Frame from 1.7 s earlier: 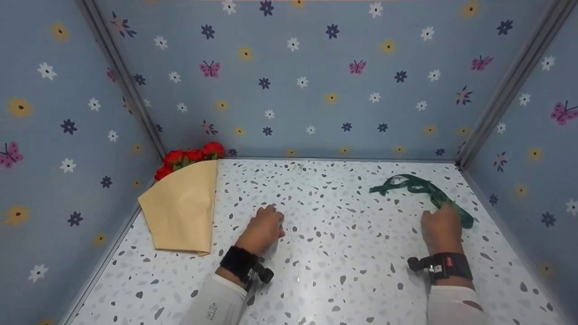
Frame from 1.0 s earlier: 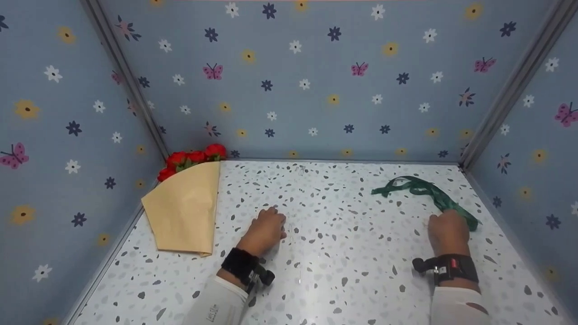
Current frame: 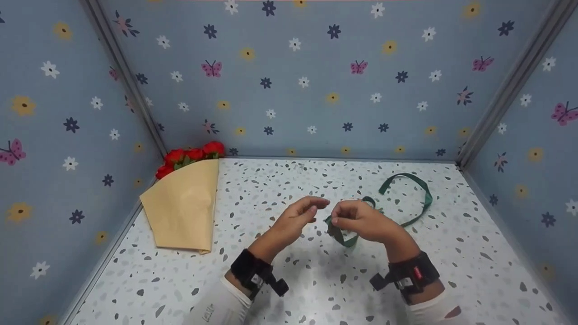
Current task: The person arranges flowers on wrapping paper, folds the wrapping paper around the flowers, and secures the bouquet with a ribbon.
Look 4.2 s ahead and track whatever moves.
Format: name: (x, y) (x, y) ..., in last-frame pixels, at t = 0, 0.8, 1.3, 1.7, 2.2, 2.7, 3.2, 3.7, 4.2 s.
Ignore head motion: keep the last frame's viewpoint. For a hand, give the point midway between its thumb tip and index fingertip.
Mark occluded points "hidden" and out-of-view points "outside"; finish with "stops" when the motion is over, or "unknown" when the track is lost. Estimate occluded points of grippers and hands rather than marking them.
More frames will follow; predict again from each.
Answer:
green ribbon: (381, 213) (360, 216) (349, 197) (336, 235) (336, 217) (333, 217) (330, 216) (326, 216) (325, 221)
left hand: (316, 201) (299, 205) (250, 199) unknown
right hand: (327, 218) (343, 201) (370, 187) (344, 209) (356, 209) (377, 216) (392, 216) (365, 223) (371, 220)

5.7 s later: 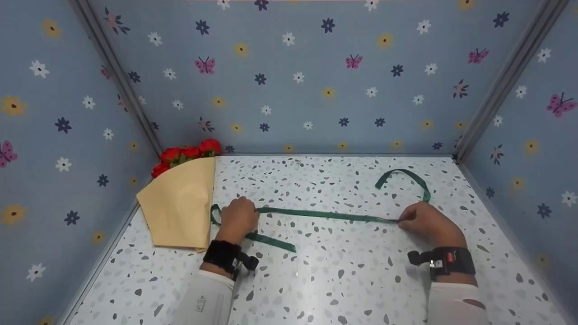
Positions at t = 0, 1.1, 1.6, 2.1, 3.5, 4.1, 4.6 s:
red rose bouquet in tan paper: (182, 195) (182, 195) (182, 195) (181, 196) (189, 194) (247, 194) (248, 194)
left hand: (249, 211) (247, 210) (234, 197) (199, 204) (212, 201) (259, 209) (252, 207)
right hand: (393, 218) (400, 215) (400, 213) (398, 212) (397, 213) (395, 211) (305, 210)

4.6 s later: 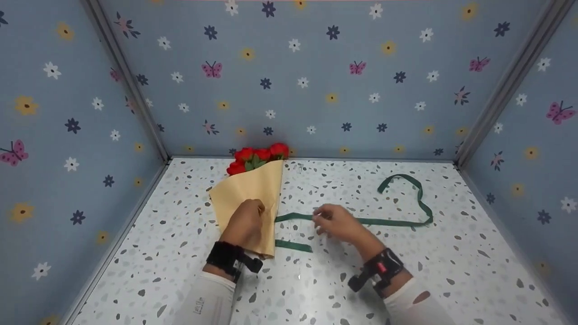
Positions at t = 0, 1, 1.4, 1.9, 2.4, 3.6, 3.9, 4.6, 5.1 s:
red rose bouquet in tan paper: (252, 196) (254, 194) (259, 193) (267, 193) (290, 181) (320, 168) (320, 164) (300, 165) (293, 158)
left hand: (256, 210) (253, 212) (258, 209) (264, 210) (272, 190) (276, 174) (301, 176) (300, 179) (294, 177)
right hand: (308, 213) (257, 217) (260, 213) (268, 212) (291, 203) (320, 186) (321, 185) (298, 198) (306, 188)

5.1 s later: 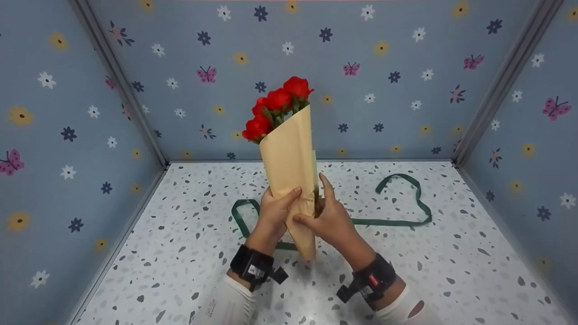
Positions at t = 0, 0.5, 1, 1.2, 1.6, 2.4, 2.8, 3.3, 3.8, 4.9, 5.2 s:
red rose bouquet in tan paper: (289, 161) (288, 170) (310, 178) (319, 191) (318, 199) stops
green ribbon: (359, 221) (359, 221) (359, 221) (306, 217) (297, 218) (294, 224) stops
left hand: (290, 179) (289, 181) (290, 194) (279, 223) (243, 230) (259, 220) (247, 220) (231, 217) (225, 213) (230, 209) (227, 216)
right hand: (301, 190) (295, 212) (312, 210) (319, 215) (319, 223) (319, 221) (363, 216) (382, 217) (396, 217) (403, 217) (403, 221)

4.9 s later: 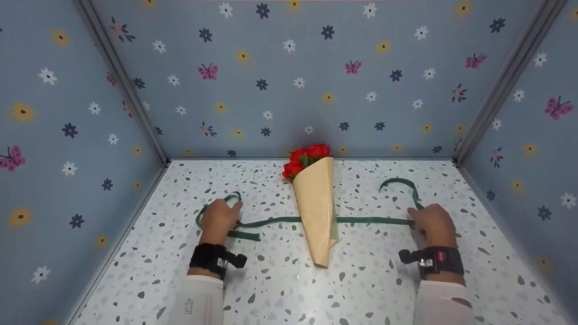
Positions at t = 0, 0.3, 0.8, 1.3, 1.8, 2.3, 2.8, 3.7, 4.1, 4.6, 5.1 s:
green ribbon: (300, 219) (300, 219) (300, 219) (301, 213) (314, 199) (315, 201) (316, 202) (315, 209) (317, 210) (314, 212) (312, 211)
left hand: (230, 206) (227, 214) (246, 185) (298, 185) (306, 196) (309, 196) (308, 201) (302, 205) (298, 230) (303, 201) (305, 206)
right hand: (403, 216) (403, 219) (389, 183) (348, 176) (308, 203) (307, 208) (310, 205) (315, 197) (316, 195) (312, 201) (311, 202)

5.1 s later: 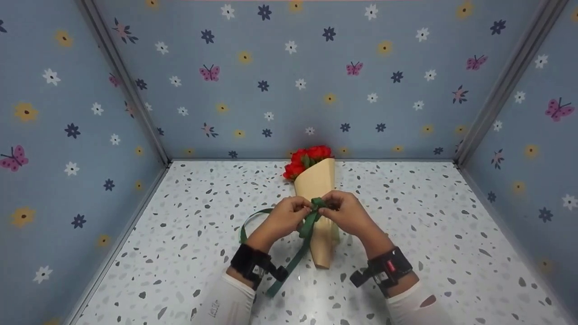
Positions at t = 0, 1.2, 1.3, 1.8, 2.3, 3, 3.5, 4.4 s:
green ribbon: (313, 212) (313, 199) (314, 199) (315, 196) (319, 202) (315, 221) stops
left hand: (306, 206) (280, 179) (279, 179) (268, 183) (256, 192) (244, 206) (290, 214) (276, 218)
right hand: (312, 203) (331, 181) (335, 179) (366, 166) (402, 162) (386, 193) (364, 200) (347, 227)

